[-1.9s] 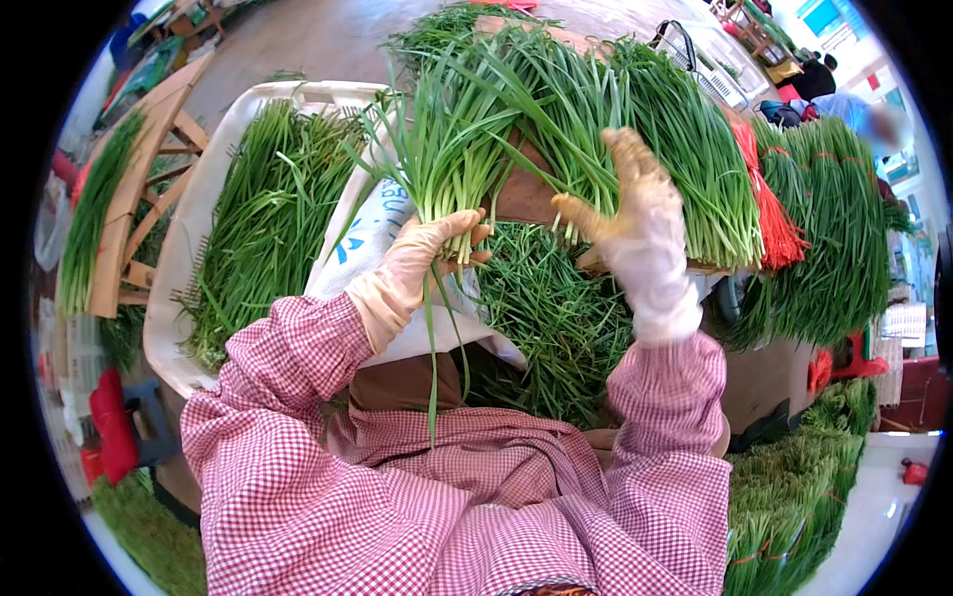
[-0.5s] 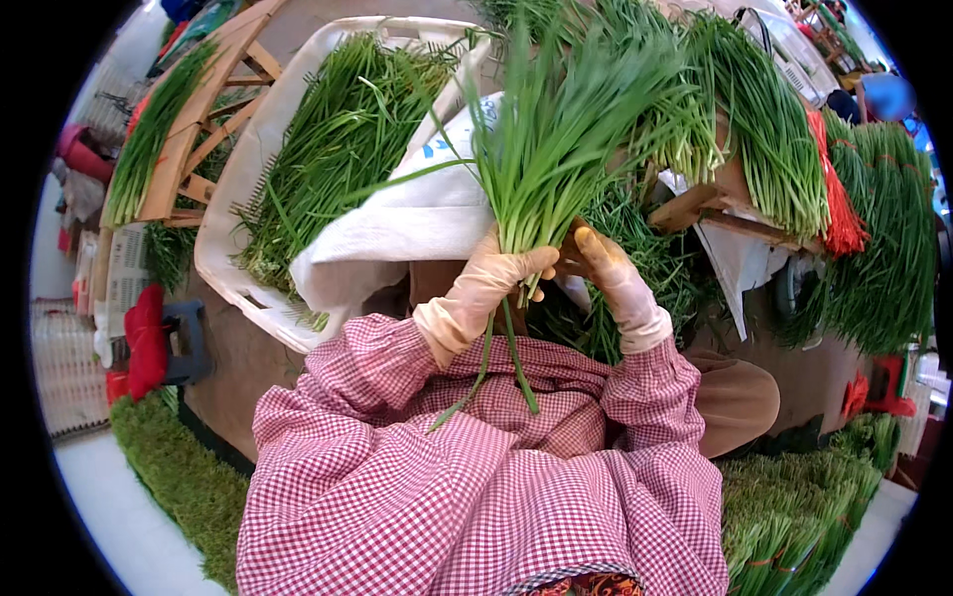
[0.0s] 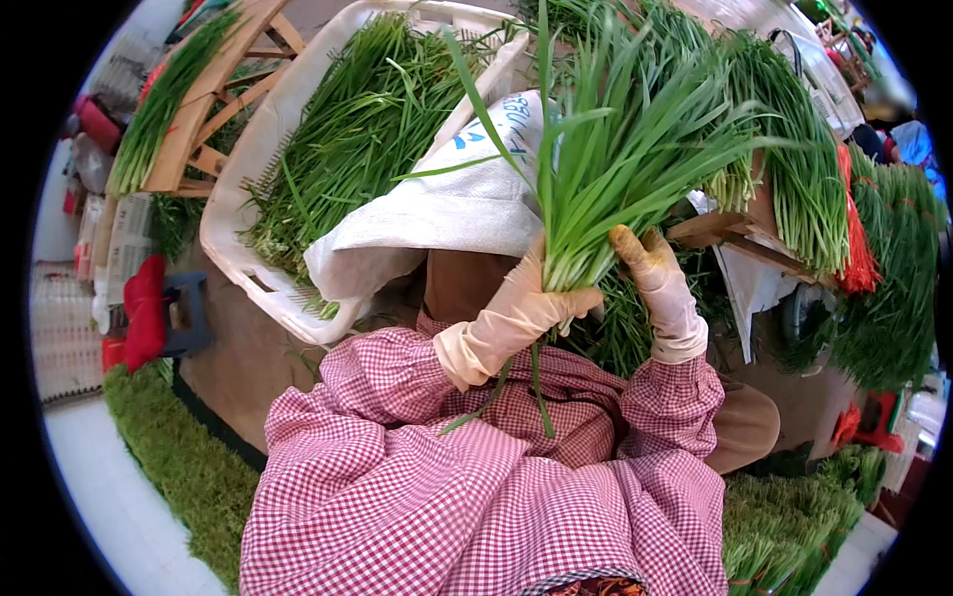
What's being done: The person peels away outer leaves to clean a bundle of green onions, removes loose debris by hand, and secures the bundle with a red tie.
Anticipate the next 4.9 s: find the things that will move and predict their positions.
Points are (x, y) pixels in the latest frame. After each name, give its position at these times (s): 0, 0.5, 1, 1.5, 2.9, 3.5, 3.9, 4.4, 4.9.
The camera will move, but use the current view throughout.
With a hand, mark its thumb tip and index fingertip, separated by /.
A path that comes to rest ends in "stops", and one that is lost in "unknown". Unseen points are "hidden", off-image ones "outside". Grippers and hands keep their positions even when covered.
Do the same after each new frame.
bunch of green onions: (596, 186) (608, 198) (603, 211) (602, 196) (575, 222) (575, 224) (505, 177) outside outside
left hand: (601, 297)/(581, 228) (613, 315)/(605, 270) (591, 283)/(610, 292) (599, 319)/(585, 266) (547, 293)/(562, 284) (550, 295)/(539, 238) (565, 284)/(564, 226) (784, 47)/outside outside
right hand: (610, 231)/(608, 212) (648, 225)/(594, 205) (637, 297)/(571, 315) (646, 233)/(600, 204) (595, 226)/(568, 210) (579, 251)/(558, 225) (543, 328)/(536, 273) (705, 61)/(679, 22) (655, 52)/(640, 33)

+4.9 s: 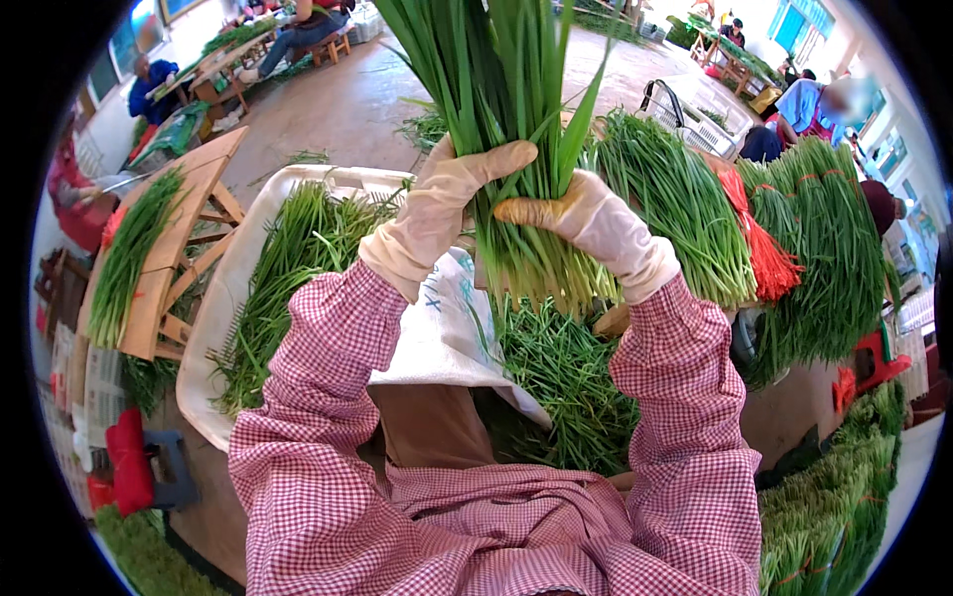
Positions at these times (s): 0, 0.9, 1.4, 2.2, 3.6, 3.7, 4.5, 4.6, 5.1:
bunch of green onions: (518, 119) (484, 285) (473, 260) (423, 257) (386, 208) (378, 206) (412, 212) (376, 201) (390, 166)
left hand: (526, 149)/(528, 129) (432, 127)/(477, 141) (395, 77)/(429, 59) (318, 83)/(347, 63) (300, 53)/(336, 41) (297, 50)/(331, 39) (313, 40)/(352, 28) (285, 43)/(324, 27) (306, 28)/(327, 15)
right hand: (505, 217)/(498, 192) (538, 365)/(514, 340) (566, 335)/(535, 310) (577, 298)/(552, 277) (529, 341)/(512, 353) (529, 346)/(516, 359) (542, 291)/(530, 284) (553, 308)/(543, 307) (518, 317)/(476, 319)

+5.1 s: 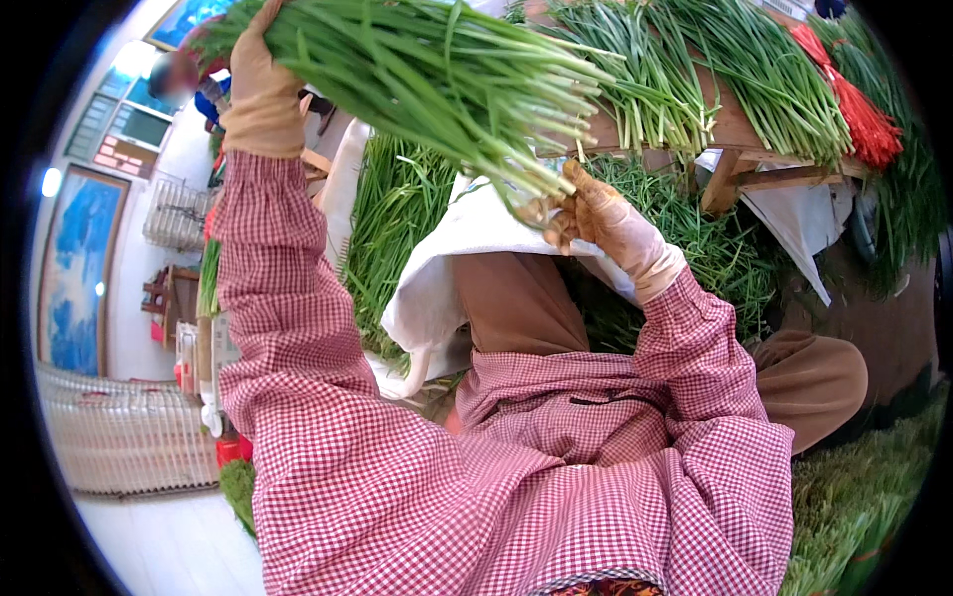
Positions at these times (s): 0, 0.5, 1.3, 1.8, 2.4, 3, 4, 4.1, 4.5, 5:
bunch of green onions: (414, 72) (411, 56) (413, 59) (391, 63) (437, 69) (455, 45) (433, 65) (427, 62) (422, 89) (409, 98)
left hand: (287, 9)/outside outside outside outside outside outside (273, 7)/outside (278, 6)/outside (259, 32)/(285, 8) (270, 16)/(277, 9)
right hand: (571, 174)/(539, 188) (586, 181)/(575, 212) (553, 218)/(548, 251) (667, 257)/(673, 242) (592, 184)/(603, 171) (541, 154)/(518, 138) (577, 179)/(550, 167) (561, 183)/(531, 176) (567, 236)/(559, 241) (541, 208)/(532, 219)

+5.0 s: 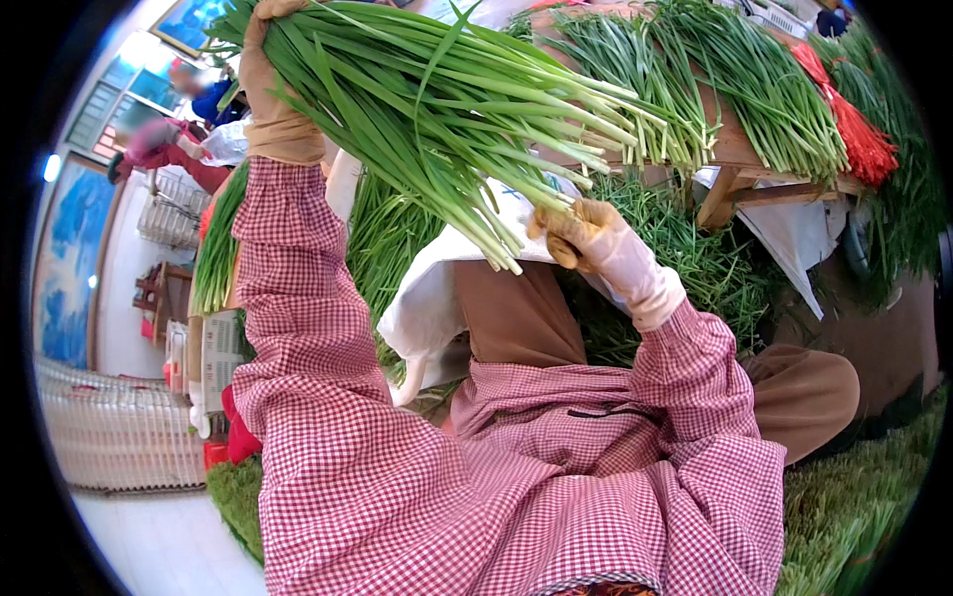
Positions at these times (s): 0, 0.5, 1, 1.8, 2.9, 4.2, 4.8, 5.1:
bunch of green onions: (417, 101) (421, 91) (429, 111) (531, 46) (690, 140) (448, 245) (453, 252) (447, 247)
long loose green leaf: hidden hidden hidden hidden hidden (554, 341) (574, 358) (587, 356)
left hand: (281, 7)/outside (283, 22)/(300, 5) (266, 7)/(251, 23) outside (703, 105)/(720, 103) (366, 207)/(369, 192) (370, 210)/(387, 197) (363, 209)/(379, 197)
right hand: (546, 219)/(534, 230) (553, 224)/(535, 213) (636, 229)/(633, 215) (520, 175)/(577, 35) (692, 124)/(639, 118) (597, 265)/(597, 291) (665, 278)/(673, 273) (596, 311)/(596, 326)

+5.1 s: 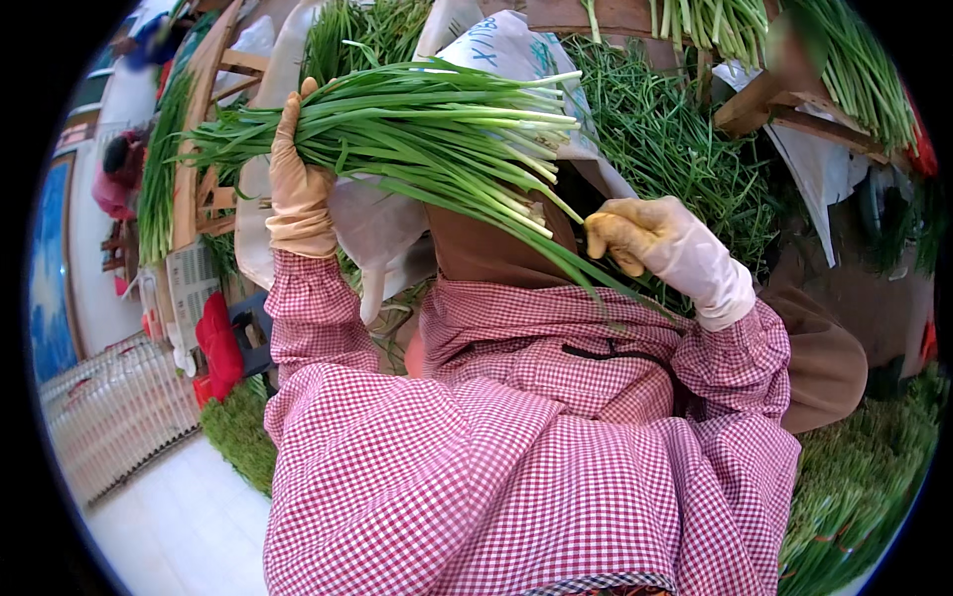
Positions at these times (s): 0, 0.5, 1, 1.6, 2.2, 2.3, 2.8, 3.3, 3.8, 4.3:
bunch of green onions: (402, 134) (402, 132) (404, 127) (398, 131) (391, 126) (391, 136) (394, 132) (394, 132) (393, 135) (374, 123)
long loose green leaf: (581, 268) (527, 248) (526, 304) (409, 127) (408, 91) (406, 97) (417, 79) (419, 89) (420, 84) (419, 79)
left hand: (289, 106)/(310, 86) (298, 106)/(317, 90) (303, 106)/(321, 87) (299, 113)/(316, 99) (286, 106)/(294, 99) (284, 115)/(294, 109) (288, 117)/(299, 111) (287, 122)/(298, 114) (288, 121)/(297, 117) (281, 114)/(294, 110)
right hand: (601, 227)/(599, 243) (570, 288)/(579, 292) (638, 441)/(632, 421) outside (479, 75)/(492, 26) (537, 123)/(535, 91) (526, 184)/(502, 191) (548, 201)/(526, 201) (718, 201)/(699, 186) (446, 218)/(446, 175)

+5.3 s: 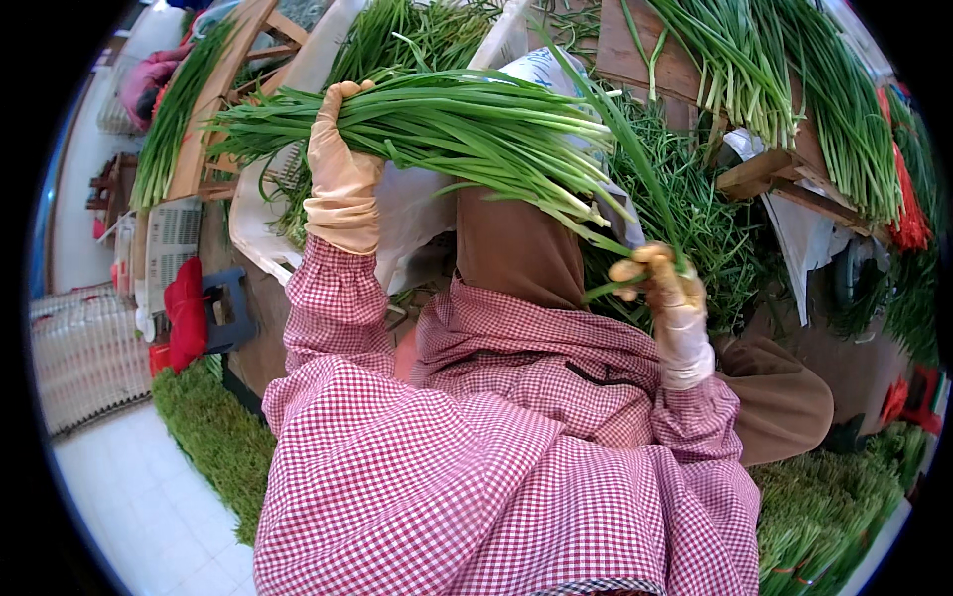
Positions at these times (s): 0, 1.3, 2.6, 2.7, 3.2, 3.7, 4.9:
bunch of green onions: (439, 131) (444, 133) (440, 141) (440, 142) (442, 132) (484, 50) (450, 63)
left hand: (333, 93)/(345, 89) (331, 99)/(351, 94) (330, 99)/(347, 90) (330, 103)/(345, 93) (315, 92)/(332, 86) outside outside
right hand: (667, 258)/(642, 249) (633, 237)/(633, 216) (586, 173)/(579, 168) (597, 185)/(591, 185) (720, 240)/(732, 234) (735, 170)/(688, 96) (714, 208)/(699, 203)

